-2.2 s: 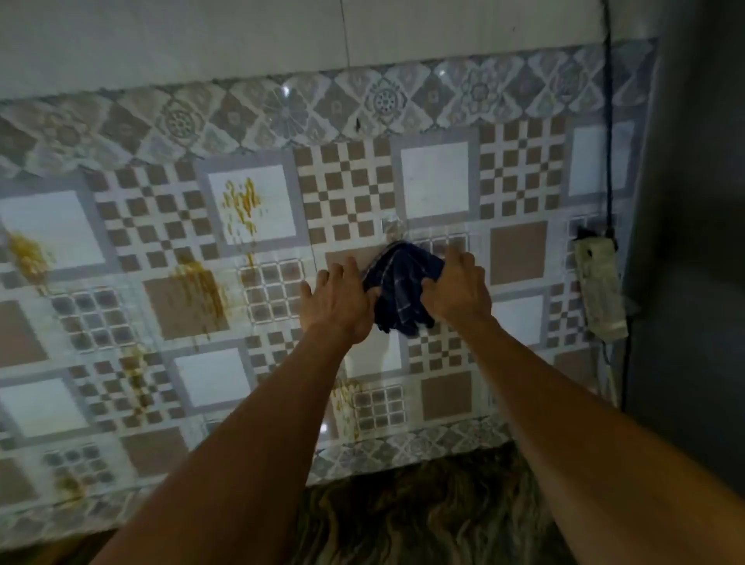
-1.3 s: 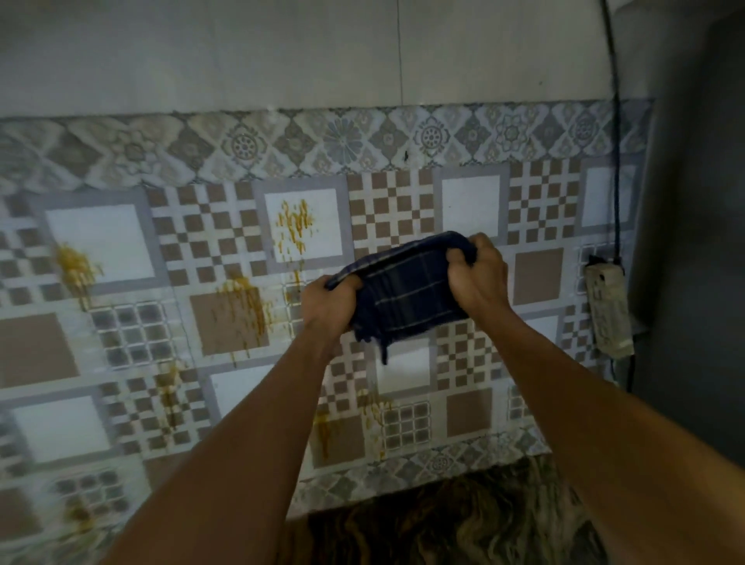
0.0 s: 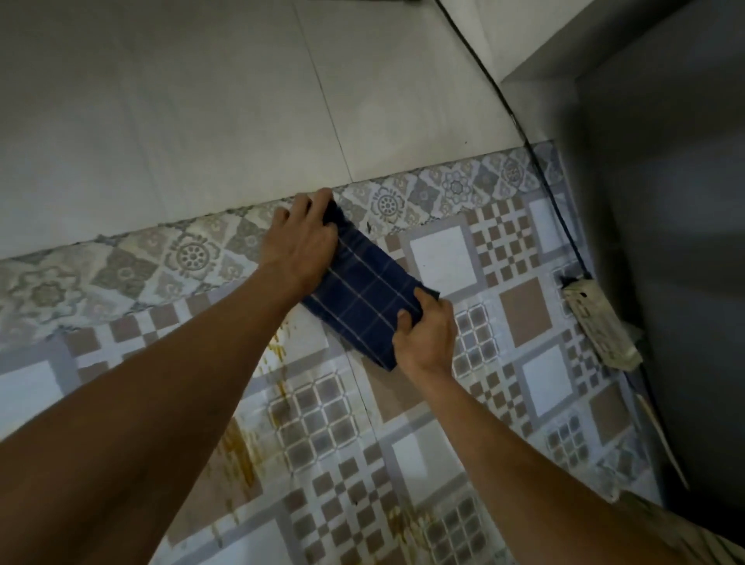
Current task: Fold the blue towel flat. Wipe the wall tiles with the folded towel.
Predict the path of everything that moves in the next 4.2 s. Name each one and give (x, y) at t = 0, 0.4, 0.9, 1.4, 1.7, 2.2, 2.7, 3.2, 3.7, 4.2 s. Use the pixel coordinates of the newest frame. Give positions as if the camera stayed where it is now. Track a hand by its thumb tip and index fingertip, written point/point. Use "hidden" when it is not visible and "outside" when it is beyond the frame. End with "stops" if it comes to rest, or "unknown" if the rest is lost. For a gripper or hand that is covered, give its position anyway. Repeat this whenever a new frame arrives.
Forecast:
blue plaid towel: (361, 288) (345, 282) (356, 268) (339, 279) (288, 298) (125, 357) outside outside outside outside
left hand: (320, 243)/(323, 230) (334, 258)/(335, 240) (358, 267)/(370, 225) (337, 278)/(358, 243) (285, 299)/(312, 262) (111, 362)/(155, 312) outside outside outside outside
right hand: (405, 309)/(418, 287) (365, 332)/(372, 287) (364, 283)/(390, 262) (339, 297)/(371, 274) (283, 322)/(322, 296) (117, 389)/(171, 352) outside outside outside outside

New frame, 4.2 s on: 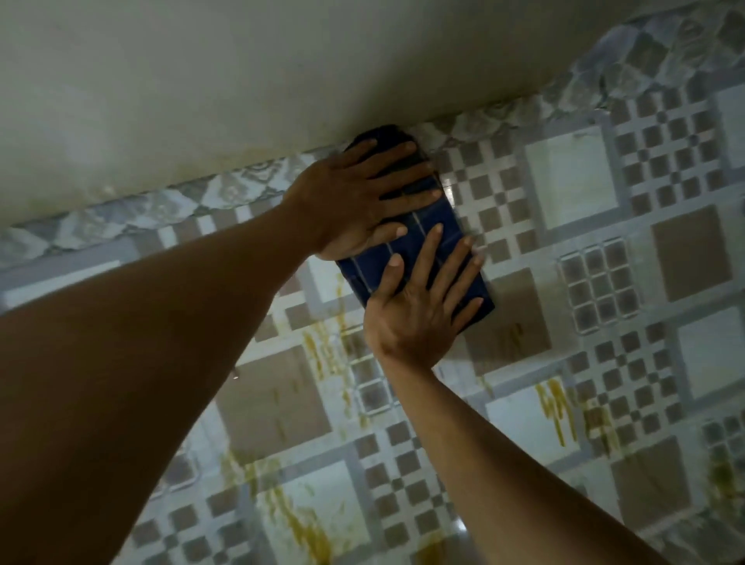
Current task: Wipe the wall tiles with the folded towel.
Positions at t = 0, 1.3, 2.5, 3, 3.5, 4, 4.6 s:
blue plaid towel: (410, 230) outside outside (164, 454) (403, 377) (437, 365) (550, 330)
left hand: (406, 223)/(435, 185) outside outside (171, 496)/(112, 504) (416, 411)/(361, 417) (450, 399)/(395, 405) (561, 363)/(513, 369)
right hand: (404, 259)/(445, 232) (10, 387)/(13, 330) outside (137, 472)/(82, 446) (394, 385)/(348, 358) (432, 371)/(387, 344) (555, 337)/(511, 311)

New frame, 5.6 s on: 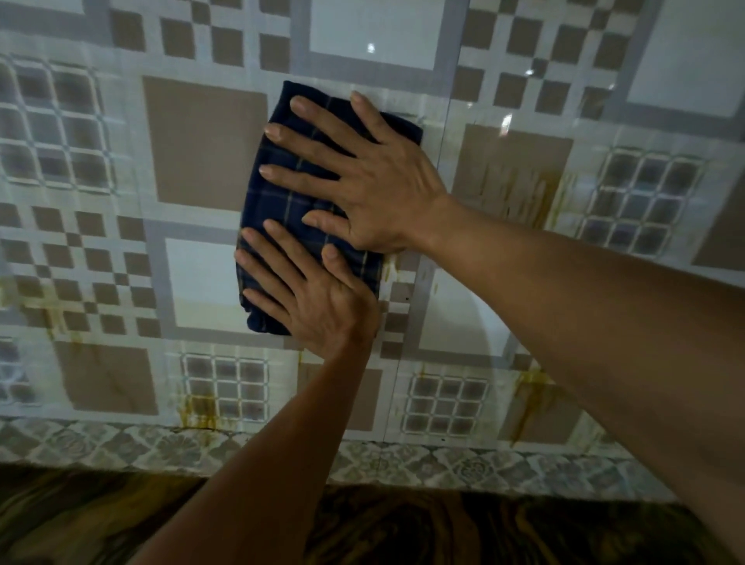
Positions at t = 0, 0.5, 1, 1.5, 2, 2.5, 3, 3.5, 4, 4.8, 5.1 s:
blue plaid towel: (324, 207) (500, 231) (712, 259) outside (741, 316) (664, 332) (539, 332) (460, 322) (246, 299) outside outside
left hand: (318, 249)/(263, 233) (489, 269)/(435, 253) (689, 290)/(648, 274) outside/(724, 277) (730, 322)/outside (671, 349)/(705, 323) (537, 351)/(577, 336) (451, 345)/(495, 332) (211, 323)/(273, 304) outside outside
right hand: (308, 208)/(271, 153) (493, 231)/(467, 181) (713, 253)/(701, 208) outside outside (651, 361)/(689, 346) (532, 368)/(569, 359) (451, 365)/(491, 359) (243, 345)/(290, 336) outside outside

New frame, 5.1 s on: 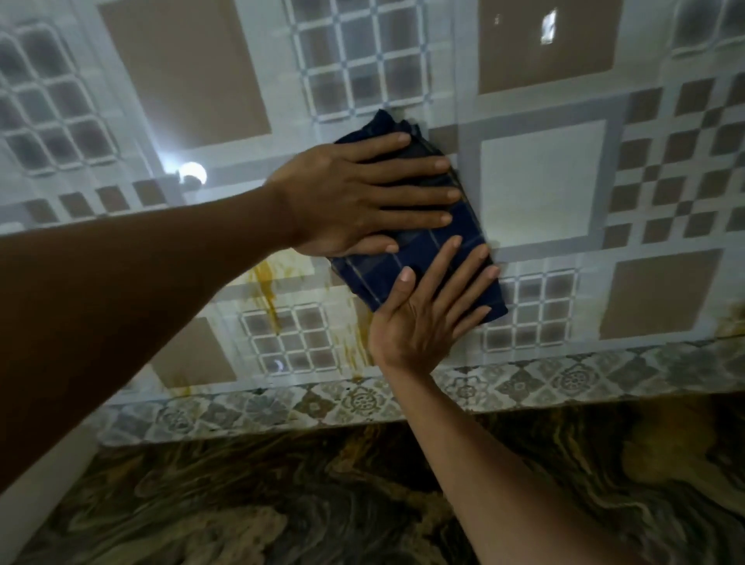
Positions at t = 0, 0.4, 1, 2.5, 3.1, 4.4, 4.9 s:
blue plaid towel: (417, 224) (277, 249) (112, 299) (336, 346) (504, 330) outside outside
left hand: (394, 243)/(444, 203) (251, 263)/(289, 229) (96, 317)/(107, 267) (331, 374)/(287, 382) (498, 355)/(441, 362) outside outside
right hand: (414, 272)/(462, 245) (277, 294)/(320, 269) (131, 332)/(145, 289) (336, 376)/(290, 359) (514, 354)/(472, 336) outside outside

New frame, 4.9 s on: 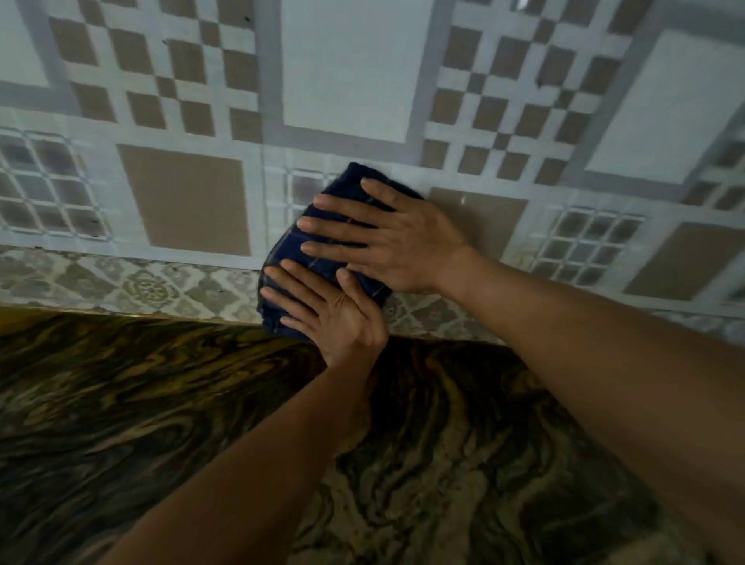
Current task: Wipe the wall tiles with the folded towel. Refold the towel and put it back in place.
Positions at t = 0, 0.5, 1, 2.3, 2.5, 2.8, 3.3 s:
blue plaid towel: (340, 248) (518, 269) (648, 295) outside outside outside outside
left hand: (337, 270)/(282, 267) (512, 288)/(456, 283) (649, 308)/(599, 299) outside outside outside outside
right hand: (347, 255)/(309, 230) (528, 273)/(503, 251) (665, 295)/(642, 278) outside outside outside outside

